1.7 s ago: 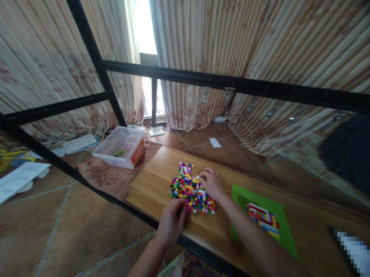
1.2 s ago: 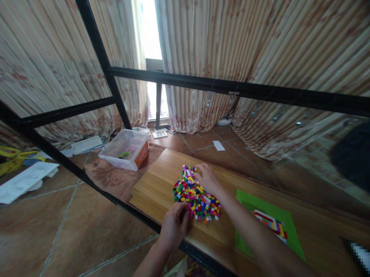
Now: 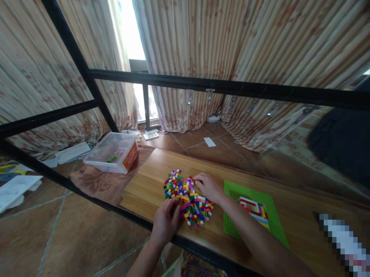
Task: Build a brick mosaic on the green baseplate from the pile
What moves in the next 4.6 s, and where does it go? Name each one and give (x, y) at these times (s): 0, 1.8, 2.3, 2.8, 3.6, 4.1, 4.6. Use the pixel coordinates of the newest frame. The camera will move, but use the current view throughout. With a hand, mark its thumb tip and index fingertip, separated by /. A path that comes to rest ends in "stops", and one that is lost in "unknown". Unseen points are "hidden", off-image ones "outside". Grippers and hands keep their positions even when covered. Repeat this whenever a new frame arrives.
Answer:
small pink brick: hidden (245, 271) (249, 275) (272, 259) (261, 213) (261, 212) (262, 209)
right hand: (196, 182)/(192, 182) outside/(235, 265) outside/(243, 274) (275, 263)/(263, 258) (263, 213)/(259, 211) (261, 212)/(259, 212) (263, 212)/(262, 211)

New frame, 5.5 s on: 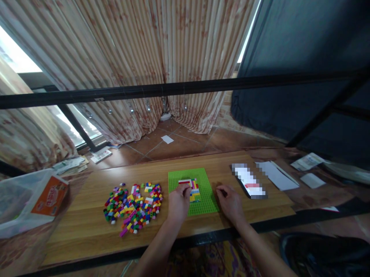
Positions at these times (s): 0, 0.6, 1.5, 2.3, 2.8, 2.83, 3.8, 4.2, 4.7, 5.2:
left hand: (189, 189)/(193, 189) (190, 188)/(193, 190) (188, 184)/(182, 178) (186, 184)/(182, 180) (158, 199)/(161, 198) (158, 199)/(161, 198) (180, 193)/(186, 190) (187, 190)/(192, 185) (188, 190)/(191, 190) (187, 190)/(190, 190)

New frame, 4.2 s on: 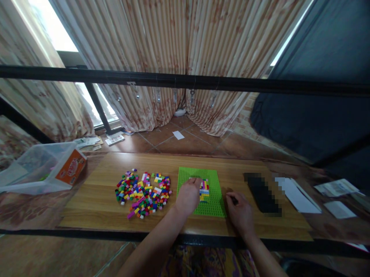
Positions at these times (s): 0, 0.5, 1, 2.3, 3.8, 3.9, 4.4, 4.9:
small magenta brick: hidden hidden hidden hidden (174, 195) (179, 194) (195, 186) hidden
left hand: (198, 188)/(203, 184) (198, 188)/(201, 189) (197, 188)/(200, 189) (202, 203)/(202, 188) (174, 196)/(177, 195) (178, 195)/(182, 195) (194, 188)/(197, 186) (195, 188)/(197, 191)

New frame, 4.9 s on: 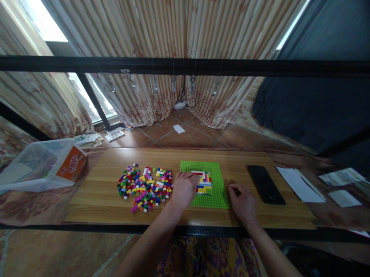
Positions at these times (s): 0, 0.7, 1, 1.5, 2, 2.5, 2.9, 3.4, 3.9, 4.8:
light pink brick: hidden hidden hidden hidden hidden hidden (159, 192) (179, 189) (193, 177) (192, 177)
left hand: (197, 181)/(199, 184) (195, 188)/(199, 181) (197, 189)/(200, 182) (166, 222)/(171, 211) (147, 214)/(146, 212) (151, 197)/(152, 194) (157, 198)/(159, 193) (179, 190)/(180, 184) (192, 181)/(197, 175) (190, 176)/(192, 171)

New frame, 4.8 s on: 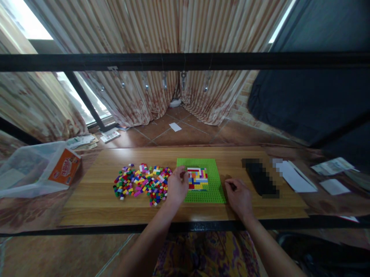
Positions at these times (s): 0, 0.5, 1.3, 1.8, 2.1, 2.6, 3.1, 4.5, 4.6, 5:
small pink brick: hidden hidden hidden hidden hidden (149, 192) (188, 177) stops
left hand: (186, 174)/(188, 168) (193, 174)/(186, 167) (183, 187)/(180, 177) (137, 203)/(140, 196) (138, 196)/(140, 195) (150, 193)/(149, 192) (186, 181)/(188, 178) (189, 173)/(190, 173) stops

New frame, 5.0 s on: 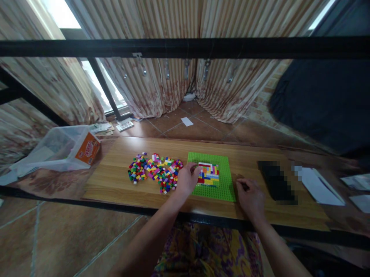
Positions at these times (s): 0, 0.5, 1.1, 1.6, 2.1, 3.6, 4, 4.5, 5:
magenta brick: hidden hidden hidden (162, 187) (160, 184) (156, 178) (158, 178) (184, 178) (199, 173)
left hand: (199, 168)/(199, 167) (164, 193)/(166, 189) (160, 190)/(162, 190) (163, 188)/(162, 187) (164, 185)/(163, 183) (157, 181)/(159, 180) (159, 182)/(161, 178) (186, 180)/(188, 178) (199, 174)/(203, 174)

